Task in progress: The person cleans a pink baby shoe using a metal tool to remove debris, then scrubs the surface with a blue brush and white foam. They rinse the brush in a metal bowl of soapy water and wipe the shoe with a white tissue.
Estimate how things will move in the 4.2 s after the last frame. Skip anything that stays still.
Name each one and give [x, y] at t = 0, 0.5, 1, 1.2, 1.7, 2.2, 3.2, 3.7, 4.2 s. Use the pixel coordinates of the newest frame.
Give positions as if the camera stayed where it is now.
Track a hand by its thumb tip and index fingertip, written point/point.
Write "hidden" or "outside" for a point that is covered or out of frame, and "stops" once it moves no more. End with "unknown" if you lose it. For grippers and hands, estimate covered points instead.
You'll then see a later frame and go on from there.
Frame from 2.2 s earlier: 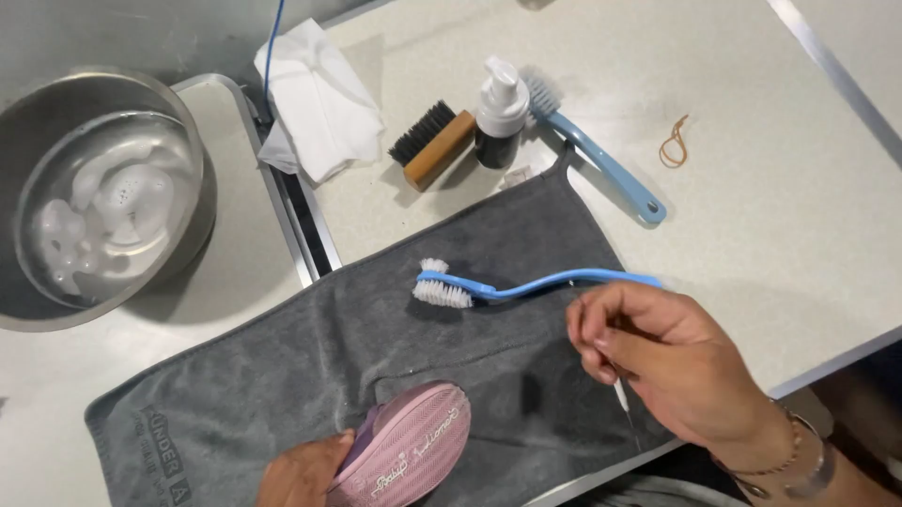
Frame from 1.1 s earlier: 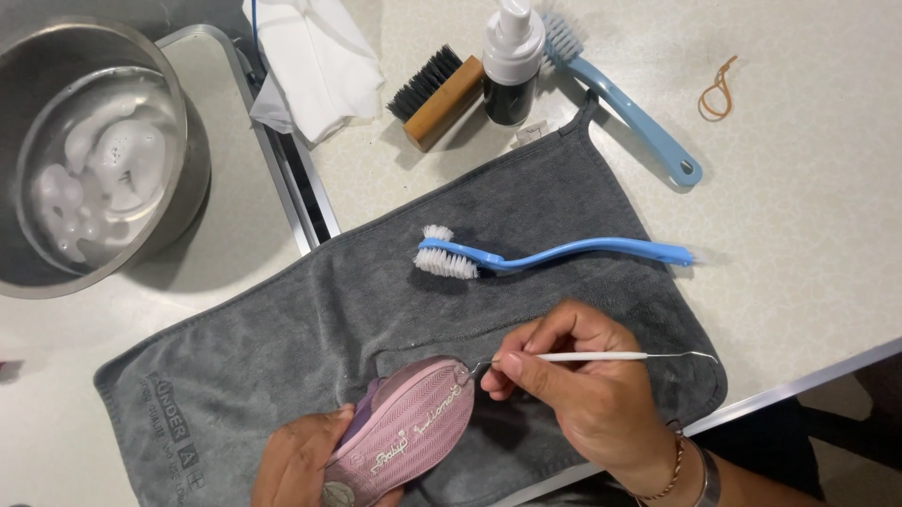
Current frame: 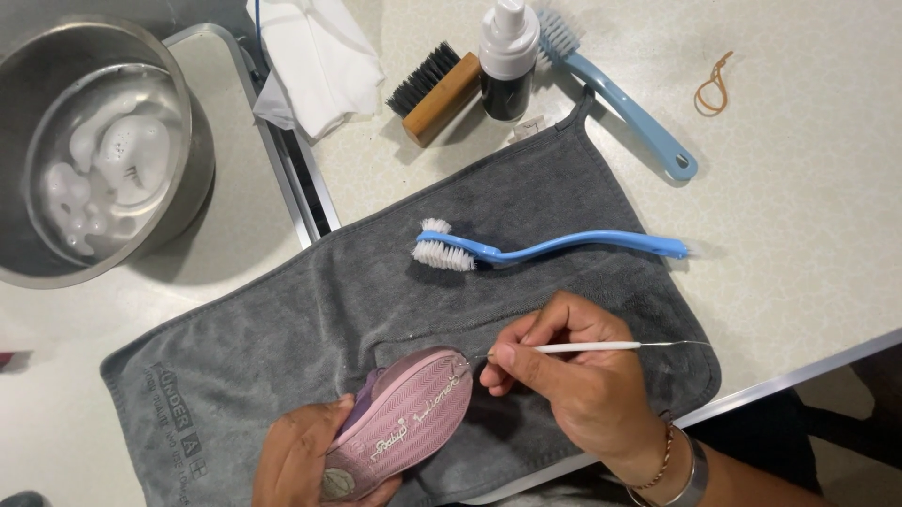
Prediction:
pink baby shoe: [397, 425] [397, 425] [400, 425] [399, 422] [392, 413] [392, 413] [393, 415] [396, 416] [409, 400]
white-handled metal pick: [585, 346] [574, 350] [577, 357] [583, 358] [579, 378] [578, 374] [582, 357] [583, 366] [523, 181]
left hand: [403, 472]/[345, 401] [406, 464]/[345, 402] [412, 466]/[348, 402] [403, 451]/[347, 399] [391, 451]/[344, 398] [395, 452]/[345, 397] [400, 457]/[346, 398] [399, 467]/[357, 392] [406, 457]/[358, 384]
right hand: [500, 352]/[530, 357] [487, 356]/[522, 361] [491, 362]/[526, 367] [499, 361]/[528, 367] [494, 388]/[527, 392] [492, 382]/[524, 386] [501, 351]/[526, 354] [503, 359]/[532, 364] [632, 178]/[583, 189]

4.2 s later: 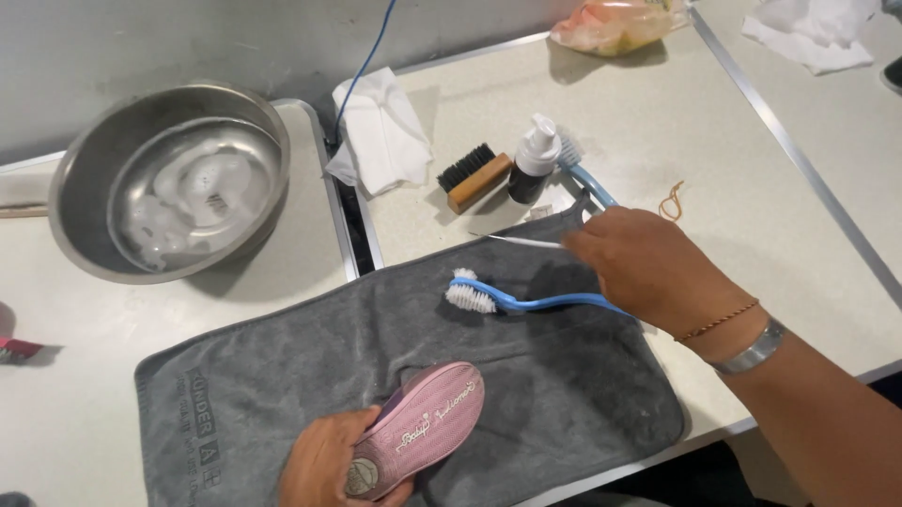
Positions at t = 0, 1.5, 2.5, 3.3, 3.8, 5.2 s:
pink baby shoe: [416, 428] [411, 413] [408, 414] [397, 407] [398, 401] [409, 400]
bright blue curved double-sided brush: [547, 301] [539, 380] [557, 356] [549, 379] stops
left hand: [406, 486]/[372, 407] [404, 457]/[374, 401] [403, 463]/[369, 402] [396, 460]/[370, 400] [404, 445]/[367, 401] [410, 442]/[370, 405]
right hand: [620, 253]/[583, 257] [504, 373]/[500, 339] [527, 347]/[518, 315] [521, 369]/[510, 343] [510, 380]/[501, 353] [514, 379]/[506, 341]

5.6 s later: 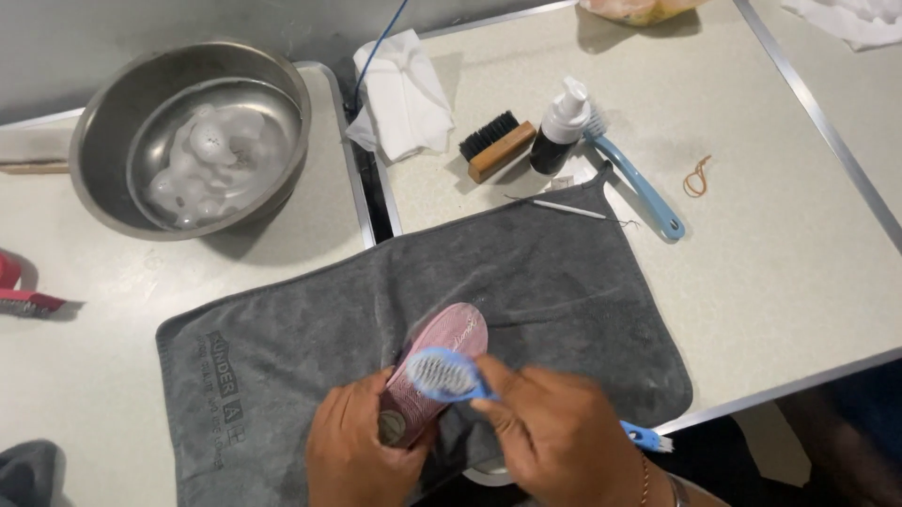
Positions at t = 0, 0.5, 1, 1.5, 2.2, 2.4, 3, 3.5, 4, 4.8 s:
bright blue curved double-sided brush: [524, 399] [550, 349] [531, 371] [535, 393] [573, 333] [531, 390] [550, 350] [549, 350] [546, 350] [558, 376]
left hand: [434, 411]/[391, 378] [429, 415]/[392, 383] [432, 414]/[395, 380] [418, 409]/[393, 378] [424, 416]/[392, 380] [421, 405]/[390, 382] [417, 404]/[386, 379] [424, 408]/[388, 378] stops
right hand: [480, 403]/[469, 361] [505, 336]/[503, 309] [481, 373]/[487, 334] [485, 387]/[479, 365] [535, 316]/[529, 313] [479, 382]/[476, 350] [507, 337]/[525, 347] [501, 335]/[518, 347] [496, 335]/[526, 356] [515, 364]/[525, 376]

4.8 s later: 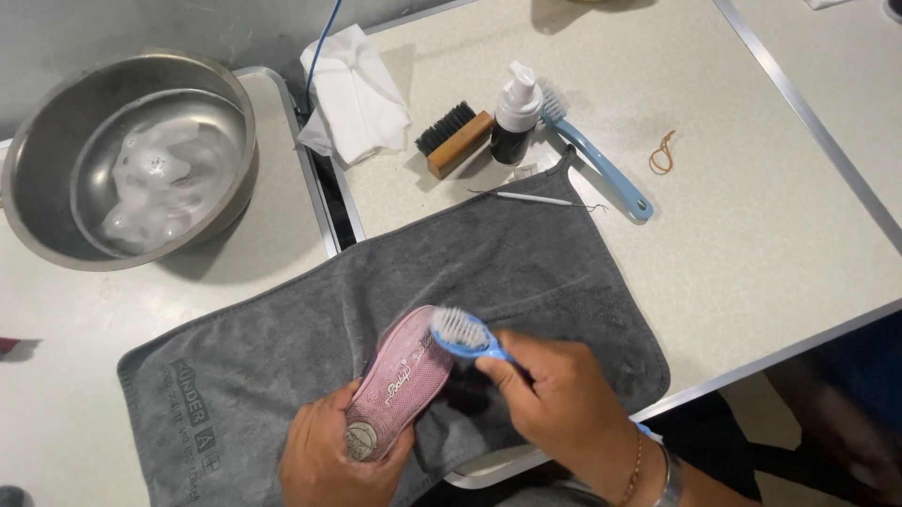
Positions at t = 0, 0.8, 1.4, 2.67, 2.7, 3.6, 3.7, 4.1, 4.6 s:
bright blue curved double-sided brush: [527, 369] [533, 395] [524, 392] [494, 421] [497, 407] [541, 314] [529, 342] [545, 313] [526, 321]
right hand: [482, 361]/[494, 372] [486, 394]/[494, 387] [468, 388]/[493, 397] [445, 406]/[444, 376] [442, 412]/[439, 386] [489, 301]/[515, 321] [474, 336]/[501, 355] [498, 298]/[536, 325] [473, 311]/[520, 336]

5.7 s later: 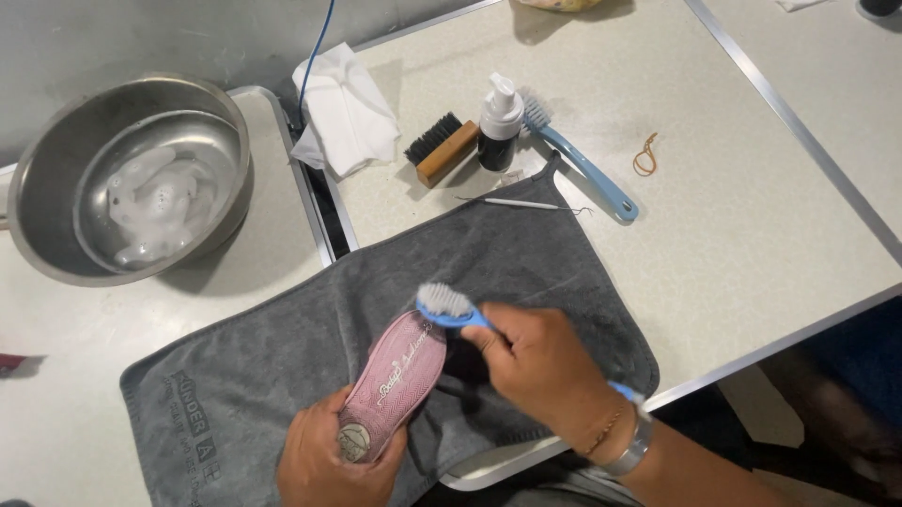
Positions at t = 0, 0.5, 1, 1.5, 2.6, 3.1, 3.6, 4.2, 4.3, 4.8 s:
pink baby shoe: [393, 386] [396, 389] [392, 393] [399, 387] [395, 387] [384, 401] [479, 402] [465, 418] stops
bright blue curved double-sided brush: [514, 339] [506, 348] [498, 362] [478, 385] [581, 285] [595, 278] stops
dark grey towel: [389, 351] [389, 351] [389, 351] [389, 351] [389, 351] [383, 356] [367, 358] stops
left hand: [394, 417]/[351, 391] [392, 417]/[356, 396] [392, 416]/[354, 396] [403, 417]/[358, 396] [396, 414]/[354, 393] [389, 455]/[367, 411] [458, 456]/[435, 385] [480, 452]/[439, 394] stops
right hand: [467, 331]/[494, 354] [456, 339]/[485, 361] [446, 356]/[485, 377] [413, 393]/[418, 372] [575, 286]/[556, 254] [619, 384]/[640, 352] [604, 370]/[590, 369] [504, 446]/[476, 367] [500, 444]/[476, 367] [518, 436]/[500, 363]

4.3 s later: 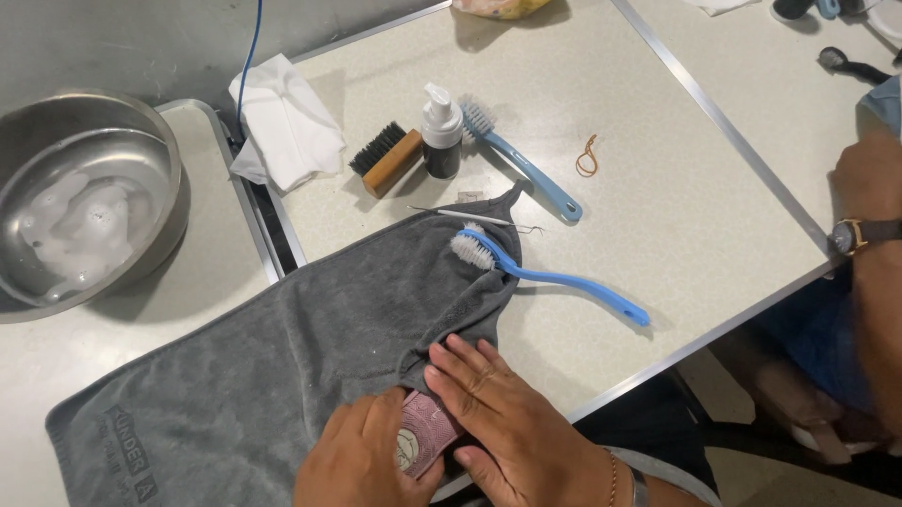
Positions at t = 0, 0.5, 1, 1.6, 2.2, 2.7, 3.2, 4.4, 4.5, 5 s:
pink baby shoe: [427, 425] [430, 426] [427, 428] [435, 420] [424, 422] [414, 436] [400, 461] [365, 414] stops
dark grey towel: [321, 372] [326, 372] [334, 370] [327, 361] [327, 355] [333, 350] [340, 341] [334, 359] stops
left hand: [445, 456]/[400, 403] [440, 460]/[400, 401] [440, 456]/[402, 399] [442, 459]/[402, 396] [422, 479]/[382, 405] [409, 493]/[395, 426] outside/[359, 448] [365, 453]/[316, 404] [366, 451]/[319, 404] [370, 448]/[322, 405]
right hand: [453, 449]/[428, 373] [474, 440]/[453, 367] [475, 404]/[464, 362] [479, 365]/[472, 366] [554, 337]/[550, 333] [520, 335]/[518, 332] [512, 329]/[494, 338] [407, 426]/[387, 327] [397, 431]/[376, 330] [372, 426]/[371, 343]

